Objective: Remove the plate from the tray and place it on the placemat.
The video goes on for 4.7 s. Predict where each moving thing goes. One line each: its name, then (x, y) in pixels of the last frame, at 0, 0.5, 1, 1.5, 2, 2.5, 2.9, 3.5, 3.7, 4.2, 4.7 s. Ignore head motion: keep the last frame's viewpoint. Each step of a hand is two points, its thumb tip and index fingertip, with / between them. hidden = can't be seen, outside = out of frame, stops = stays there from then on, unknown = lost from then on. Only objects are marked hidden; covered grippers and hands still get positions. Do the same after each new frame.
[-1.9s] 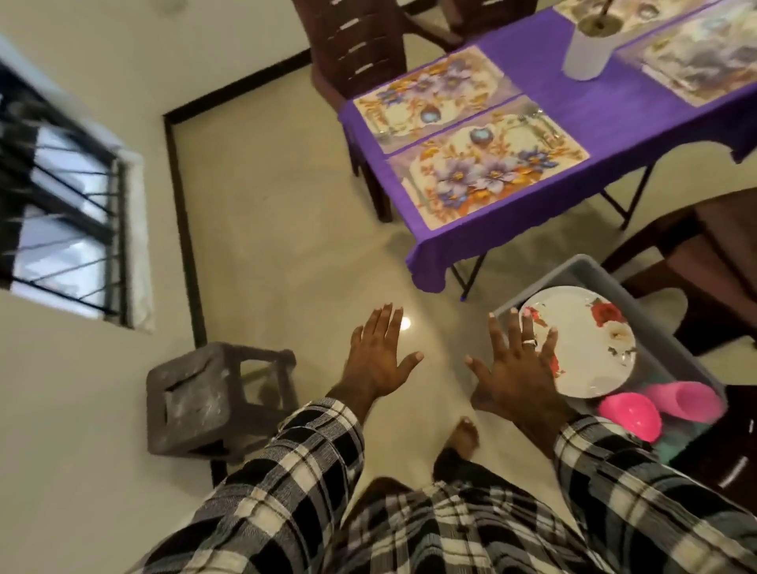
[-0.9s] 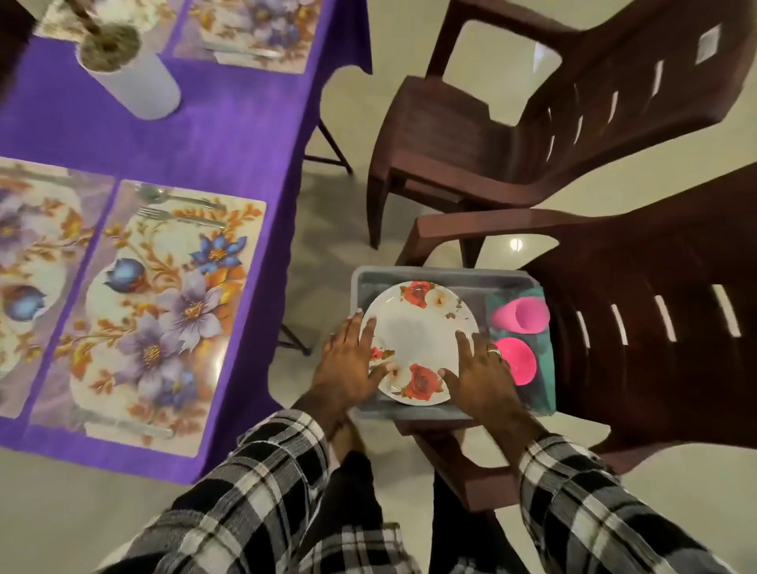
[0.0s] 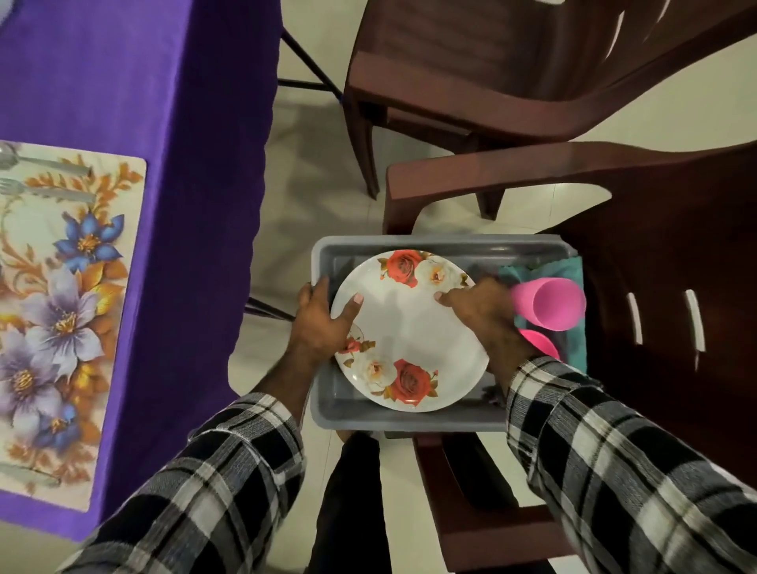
white rose-patterned plate: (410, 330) (428, 345) (312, 401) outside outside outside outside outside outside outside outside
white rose-patterned plate: hidden hidden hidden (151, 525) outside outside outside outside outside outside outside
left hand: (360, 294)/(328, 278) (343, 300)/(321, 301) (216, 454)/(224, 413) outside outside outside outside outside outside outside outside
right hand: (435, 296)/(465, 294) (450, 307)/(471, 296) (439, 318)/(418, 317) outside outside unknown

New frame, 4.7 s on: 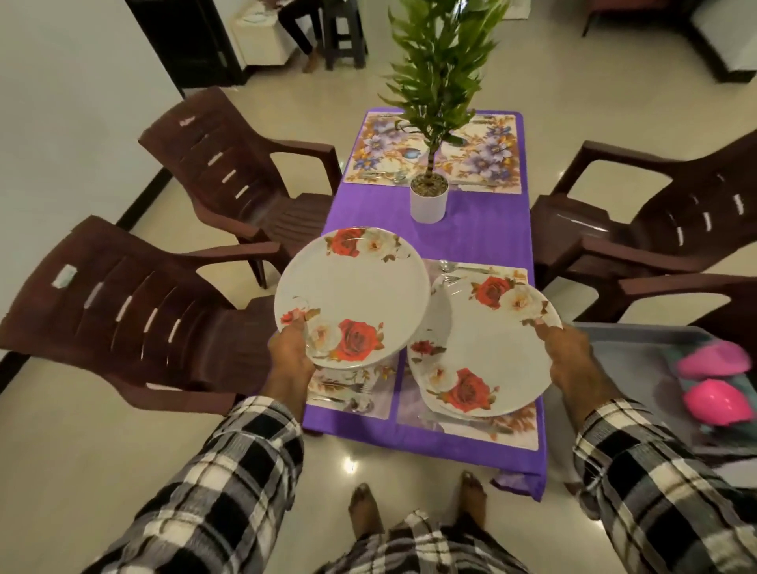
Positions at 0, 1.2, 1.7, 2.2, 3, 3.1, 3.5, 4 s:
white rose-patterned plate: (352, 296) (362, 285) (371, 295) (379, 308) (293, 282) (285, 280) (268, 253) (265, 271)
white rose-patterned plate: hidden hidden hidden hidden (412, 295) (411, 296) (388, 329) (374, 339)
left hand: (310, 314)/(312, 319) (322, 304)/(324, 312) (333, 307)/(333, 320) (337, 309)/(338, 320) (242, 289)/(255, 297) (238, 290)/(248, 297) (221, 268)/(233, 272) (215, 282)/(228, 286)
right hand: (535, 322)/(538, 330) (528, 332)/(536, 338) (525, 338)/(536, 343) (476, 289)/(459, 302) (398, 254)/(401, 262) (408, 258)/(410, 264) (394, 292)/(398, 296) (389, 320)/(403, 314)

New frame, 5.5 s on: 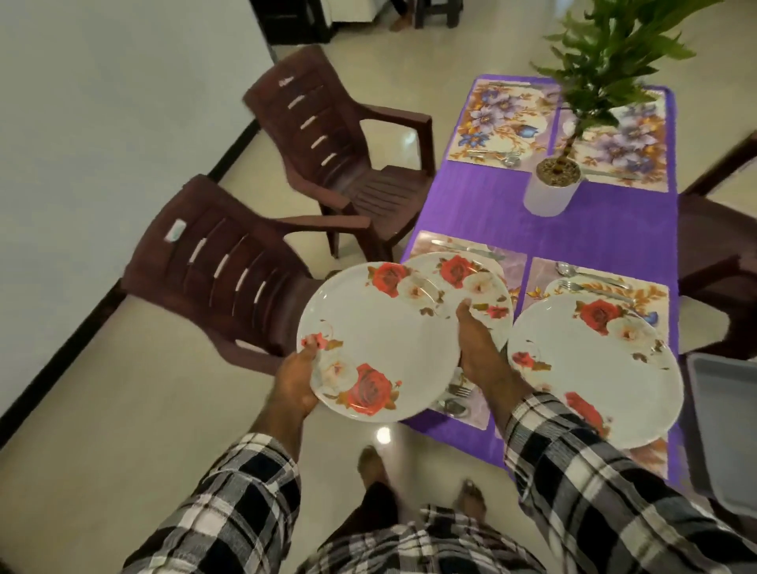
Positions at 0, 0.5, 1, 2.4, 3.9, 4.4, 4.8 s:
white rose-patterned plate: (378, 341) (235, 429) (85, 457) (104, 193) (301, 30) (379, 9) (445, 16)
white rose-patterned plate: hidden hidden hidden hidden hidden (379, 42) (432, 57)
left hand: (314, 339)/(330, 348) (149, 445)/(183, 438) (12, 481)/(47, 478) (70, 171)/(88, 188) (289, 24)/(293, 29) outside/(377, 1) outside/(448, 4)
right hand: (461, 293)/(446, 306) (293, 358)/(295, 367) (126, 383)/(123, 396) (142, 177)/(138, 186) (322, 24)/(319, 27) (394, 11)/(389, 17) (456, 24)/(451, 33)

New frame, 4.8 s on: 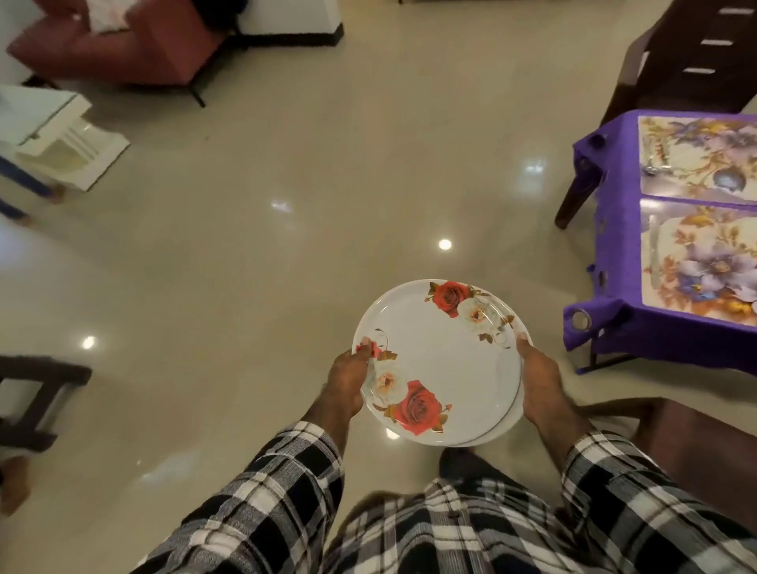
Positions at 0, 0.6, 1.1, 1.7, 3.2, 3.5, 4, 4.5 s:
white rose-patterned plate: (436, 361) (524, 193) (660, 140) outside outside outside outside (751, 156)
white rose-patterned plate: (516, 396) (590, 249) (708, 255) outside outside stops
left hand: (369, 341)/(380, 356) (479, 159)/(482, 172) (622, 95)/(612, 116) (753, 76)/(733, 101) outside (739, 117)/(745, 113) (730, 119)/(734, 112) (729, 116)/(737, 112)
right hand: (517, 336)/(505, 349) (628, 201)/(619, 218) outside outside outside outside outside outside/(753, 203)

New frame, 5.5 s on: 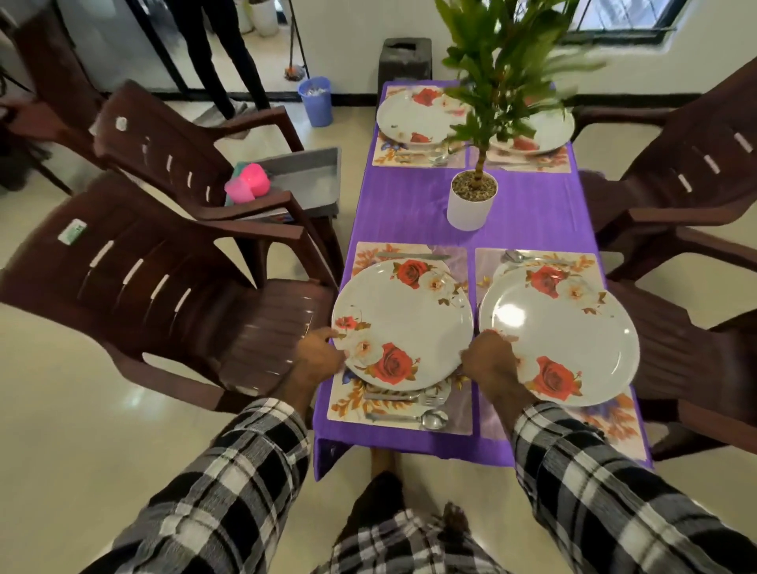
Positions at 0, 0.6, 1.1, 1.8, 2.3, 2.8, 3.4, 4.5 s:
left hand: (344, 358)/(337, 344) (371, 348)/(364, 342) (468, 352)/(457, 341) (190, 438)/(178, 408) outside outside outside (92, 77)/(105, 59)
right hand: (463, 353)/(474, 352) (506, 367)/(510, 358) (537, 417)/(547, 399) (251, 407)/(266, 391) (45, 453)/(62, 428) outside outside/(12, 229) (109, 94)/(131, 80)

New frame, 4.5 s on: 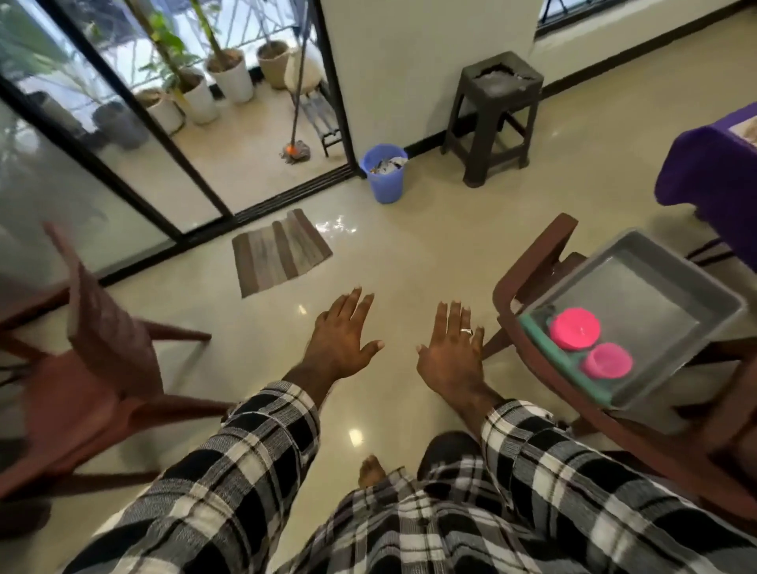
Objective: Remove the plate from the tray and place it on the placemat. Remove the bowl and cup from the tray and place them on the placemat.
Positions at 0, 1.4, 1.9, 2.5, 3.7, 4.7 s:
bright pink bowl: (575, 329) (575, 329) (575, 329) (576, 329) outside outside
left hand: (382, 340)/(366, 294) (534, 142)/(567, 128) (577, 234)/(609, 240) (562, 309)/(592, 329) outside outside
right hand: (420, 351)/(449, 307) (527, 187)/(576, 189) (552, 270)/(563, 299) (564, 329)/(572, 348) outside outside

